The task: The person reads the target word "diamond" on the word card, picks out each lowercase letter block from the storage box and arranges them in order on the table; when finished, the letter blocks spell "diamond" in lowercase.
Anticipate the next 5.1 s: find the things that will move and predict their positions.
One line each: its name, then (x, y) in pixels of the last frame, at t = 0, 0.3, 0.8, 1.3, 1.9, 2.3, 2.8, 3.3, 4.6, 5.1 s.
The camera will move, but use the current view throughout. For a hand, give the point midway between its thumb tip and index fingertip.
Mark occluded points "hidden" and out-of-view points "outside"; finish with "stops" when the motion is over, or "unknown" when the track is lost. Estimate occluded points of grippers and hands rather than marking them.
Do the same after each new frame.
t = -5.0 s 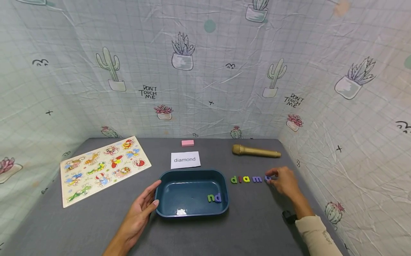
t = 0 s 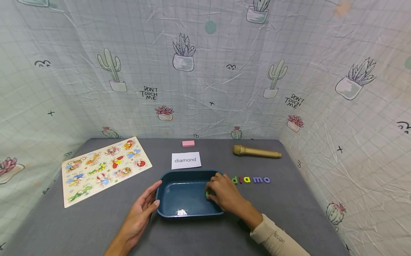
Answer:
green letter n block: (208, 193) (209, 189) (216, 181) (229, 178) (245, 176) (255, 176) (265, 176) (272, 176) (276, 179) (276, 179)
right hand: (205, 196) (205, 191) (213, 183) (226, 179) (242, 178) (253, 177) (263, 178) (270, 177) (273, 180) (261, 175)

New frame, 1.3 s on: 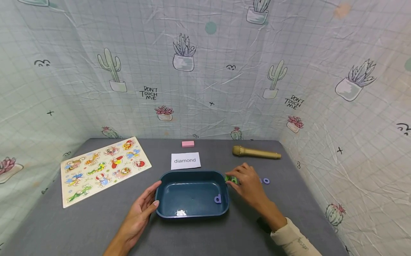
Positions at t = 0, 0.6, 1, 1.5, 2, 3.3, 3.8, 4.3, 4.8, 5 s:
green letter n block: (229, 178) (245, 177) (255, 177) (265, 177) (272, 177) (276, 180) stops
right hand: (225, 180) (242, 179) (253, 178) (263, 178) (270, 178) (273, 181) (261, 176) (241, 178) (224, 185) (219, 189)

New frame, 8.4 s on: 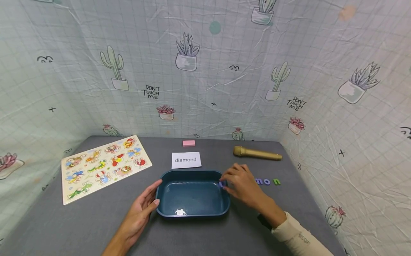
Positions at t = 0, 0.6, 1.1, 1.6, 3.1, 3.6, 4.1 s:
purple letter d block: (222, 184) (235, 182) (245, 180) (257, 179) (287, 180) stops
right hand: (221, 186) (233, 183) (245, 181) (256, 180) (286, 181) stops

